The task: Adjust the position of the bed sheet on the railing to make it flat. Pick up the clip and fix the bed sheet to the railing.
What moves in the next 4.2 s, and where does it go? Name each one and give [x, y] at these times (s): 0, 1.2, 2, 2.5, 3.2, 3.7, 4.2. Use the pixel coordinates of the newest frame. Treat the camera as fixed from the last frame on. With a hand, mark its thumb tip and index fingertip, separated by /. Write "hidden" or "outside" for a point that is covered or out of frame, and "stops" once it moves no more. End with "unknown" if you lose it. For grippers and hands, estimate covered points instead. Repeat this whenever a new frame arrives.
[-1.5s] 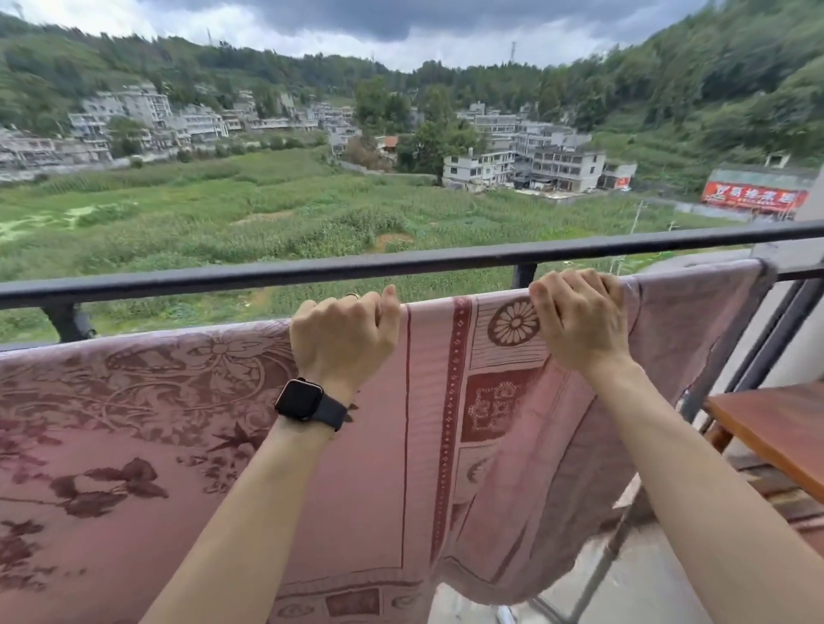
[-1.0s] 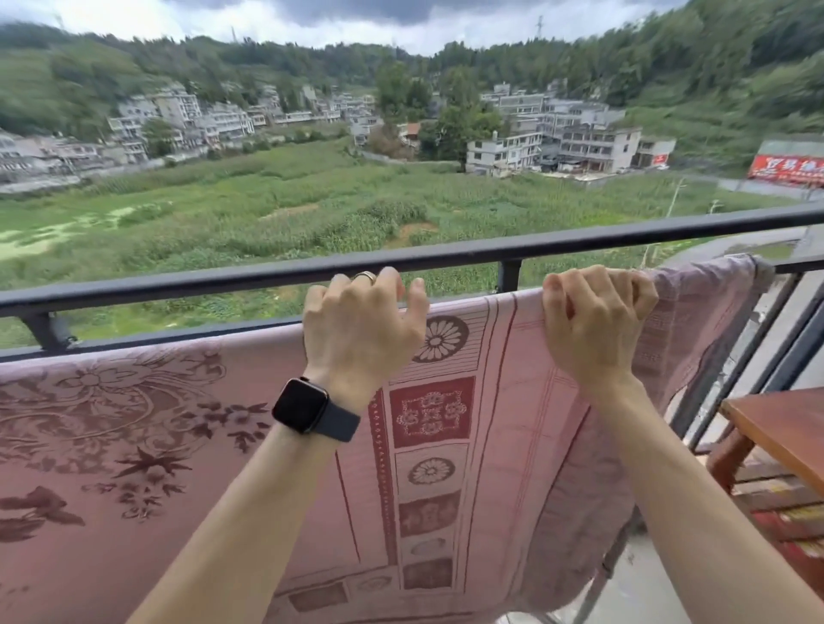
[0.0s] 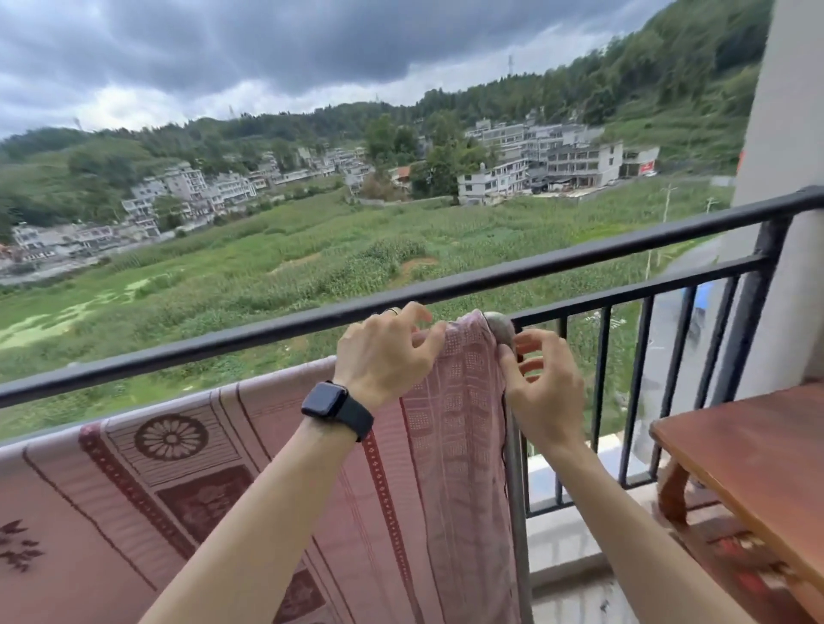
pink patterned bed sheet: [257, 502] [257, 450] [229, 441] [234, 408] [234, 408] hidden hidden
metal drying rack: [515, 495] [340, 589] [340, 589] [340, 589] [340, 589] [340, 589] hidden
left hand: [441, 322]/[429, 320] [376, 280]/[379, 286] [370, 281]/[358, 293] [440, 375]/[442, 368] outside outside outside
right hand: [503, 346]/[513, 341] [397, 366]/[399, 374] [346, 335]/[374, 330] [475, 440]/[478, 428] outside outside outside

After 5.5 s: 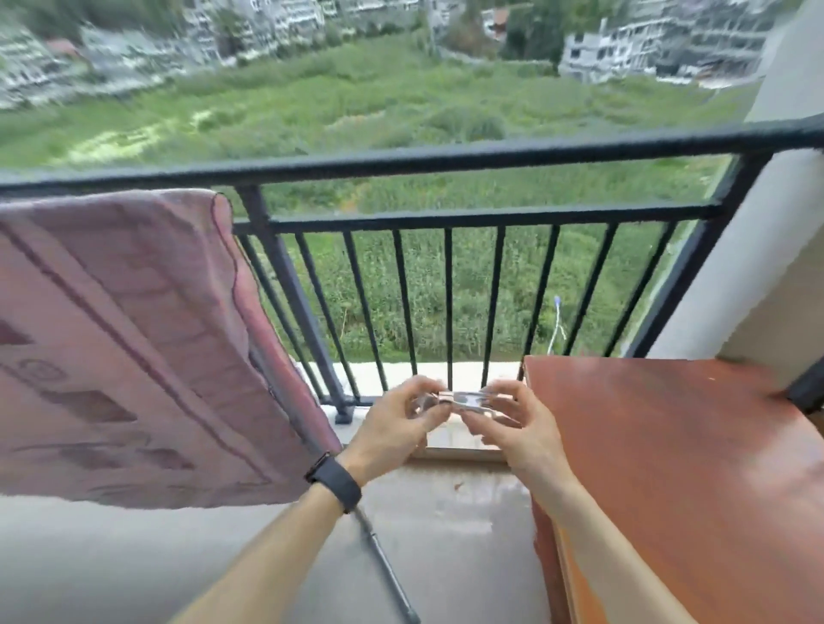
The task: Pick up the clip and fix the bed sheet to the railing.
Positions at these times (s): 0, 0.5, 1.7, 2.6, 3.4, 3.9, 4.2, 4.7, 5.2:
pink patterned bed sheet: [129, 360] [129, 360] outside outside outside outside outside outside outside
silver clip: [431, 401] [71, 187] outside outside [240, 444] [291, 547] [249, 576] outside outside
silver clip: [469, 401] [27, 94] outside outside outside outside hidden hidden hidden
left hand: [451, 406]/[448, 395] [126, 173]/[118, 168] outside outside [217, 426]/[234, 418] [192, 470]/[211, 451] [157, 471]/[166, 478] [118, 468]/[138, 474] outside/[41, 553]
right hand: [464, 420]/[483, 398] [238, 254]/[254, 225] [145, 21]/[158, 18] [52, 19]/outside [256, 455]/[255, 460] [304, 551]/[303, 547] [261, 577]/[249, 578] outside [104, 606]/outside

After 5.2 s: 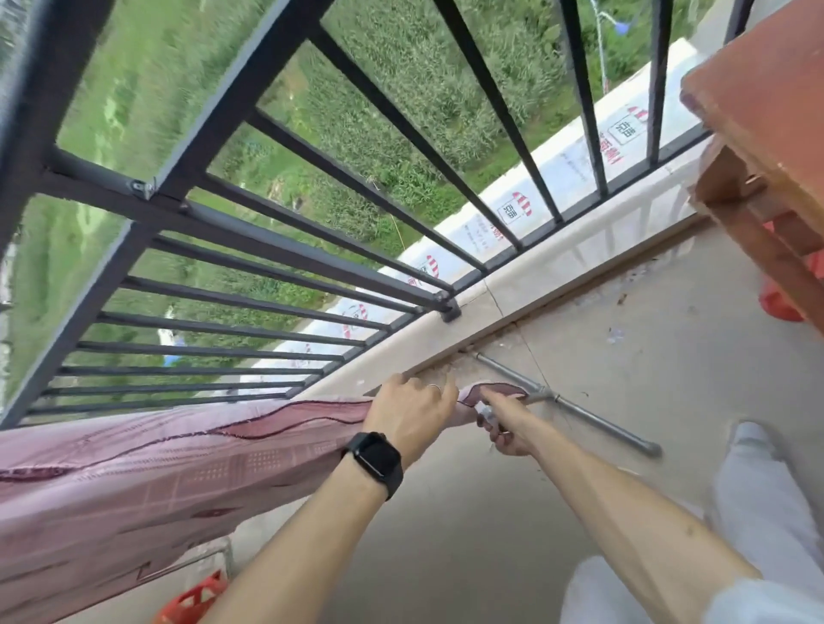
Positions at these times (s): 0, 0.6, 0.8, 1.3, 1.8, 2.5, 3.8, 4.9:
pink patterned bed sheet: [167, 482] [205, 528] [230, 536] outside outside outside outside outside
silver clip: [488, 416] [533, 487] [522, 470] hidden hidden outside outside hidden
left hand: [441, 412]/[449, 384] [481, 468]/[472, 422] [476, 440]/[478, 436] [460, 501]/[468, 505] [456, 553]/[460, 570] [459, 623]/outside outside unknown
right hand: [472, 404]/[480, 416] [518, 466]/[516, 461] [500, 446]/[493, 451] [511, 530]/[502, 475] [494, 544]/[482, 522] [580, 581]/outside outside unknown

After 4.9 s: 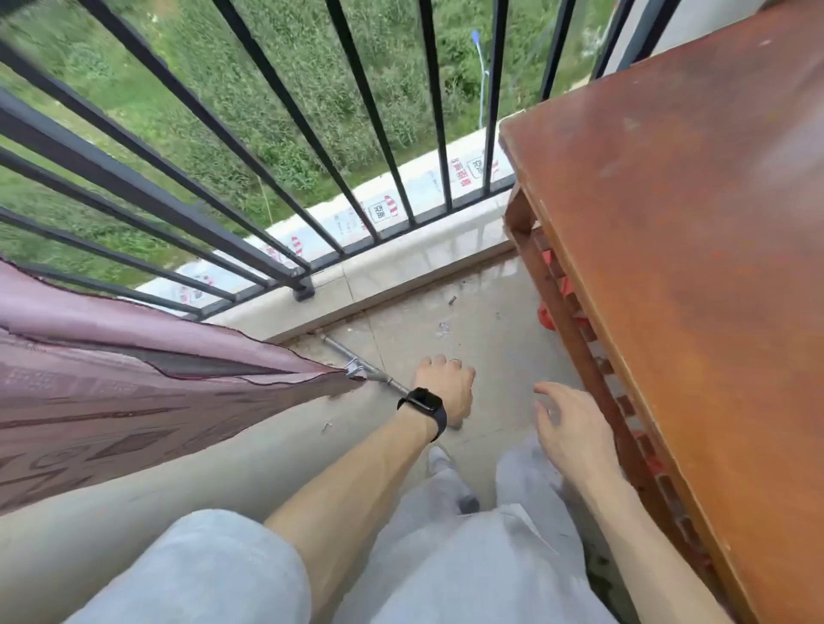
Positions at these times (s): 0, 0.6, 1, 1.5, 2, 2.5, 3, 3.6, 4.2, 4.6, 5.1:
silver clip: hidden outside outside [759, 305] [151, 266] hidden hidden hidden hidden hidden hidden
silver clip: hidden outside outside outside [261, 311] hidden hidden hidden hidden hidden hidden
left hand: [462, 388]/[460, 379] [736, 296]/[734, 285] outside [718, 318]/[731, 306] [171, 273]/[208, 256] unknown
right hand: [540, 410]/[534, 394] outside outside outside [286, 292]/[314, 280] unknown

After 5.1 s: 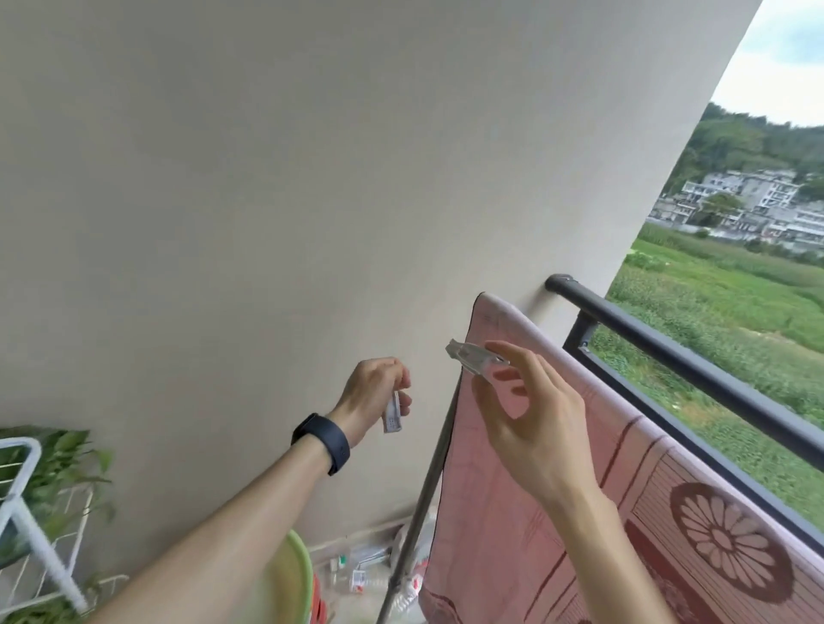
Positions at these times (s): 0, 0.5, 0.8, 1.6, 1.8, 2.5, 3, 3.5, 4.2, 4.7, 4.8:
pink patterned bed sheet: [618, 515] [569, 499] [548, 495] [534, 475] [531, 461] [530, 476] [525, 486] [530, 475] [502, 501] stops
silver clip: [391, 412] [435, 352] hidden hidden hidden [401, 308] [396, 312] [405, 324] [380, 453] [377, 509] [372, 506]
silver clip: [474, 356] [540, 294] [553, 281] [527, 293] [523, 288] [474, 297] [479, 298] [489, 314] [499, 312] stops
left hand: [395, 383]/[404, 390] [486, 339]/[497, 331] [474, 325]/[484, 323] [472, 295]/[476, 297] [473, 264]/[487, 269] [440, 269]/[447, 269] [434, 275]/[444, 268] [441, 289]/[456, 286] [385, 434]/[395, 428] [377, 497]/[382, 501] [372, 491]/[382, 493]
right hand: [479, 383]/[486, 346] [505, 279]/[517, 265] [529, 263]/[506, 266] [473, 285]/[477, 295] [473, 288]/[469, 286] [473, 282]/[486, 291] [470, 279]/[478, 283] [466, 278]/[469, 283] [365, 449]/[376, 457] [378, 513]/[394, 509] [399, 504]/[419, 506]

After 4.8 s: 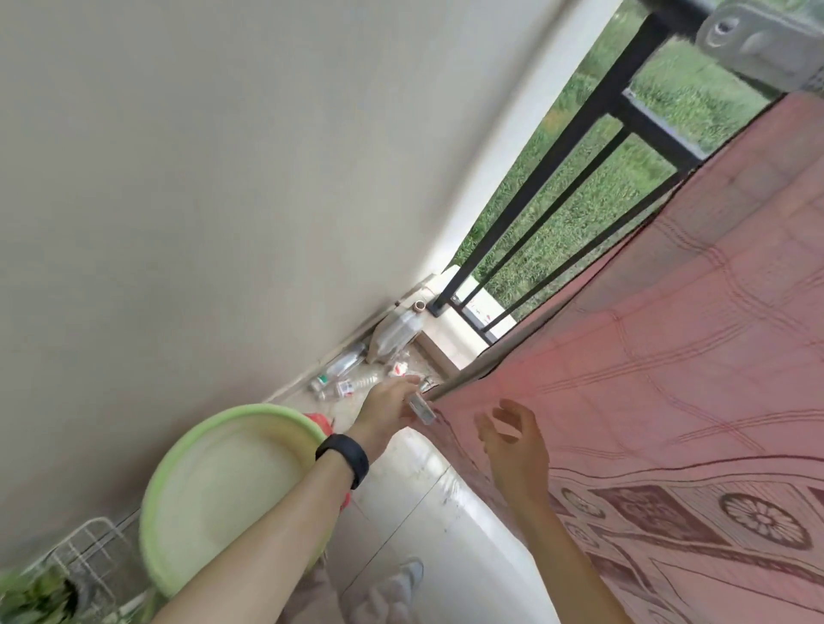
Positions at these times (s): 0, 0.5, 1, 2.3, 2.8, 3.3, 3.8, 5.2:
pink patterned bed sheet: [682, 412] [638, 409] [600, 429] [597, 449] [630, 420] [605, 407] [592, 404] [507, 424]
left hand: [413, 391]/[424, 386] [460, 367]/[475, 371] [447, 434]/[440, 430] [384, 449]/[393, 441] [462, 362]/[489, 355] [457, 349]/[459, 349] [453, 372]/[449, 374] [412, 392]/[418, 383]
right hand: [477, 410]/[496, 398] [493, 380]/[491, 394] [461, 417]/[453, 413] [483, 430]/[488, 437] [471, 417]/[458, 409] [444, 397]/[446, 371] [440, 389]/[428, 373] [428, 378]/[426, 383]

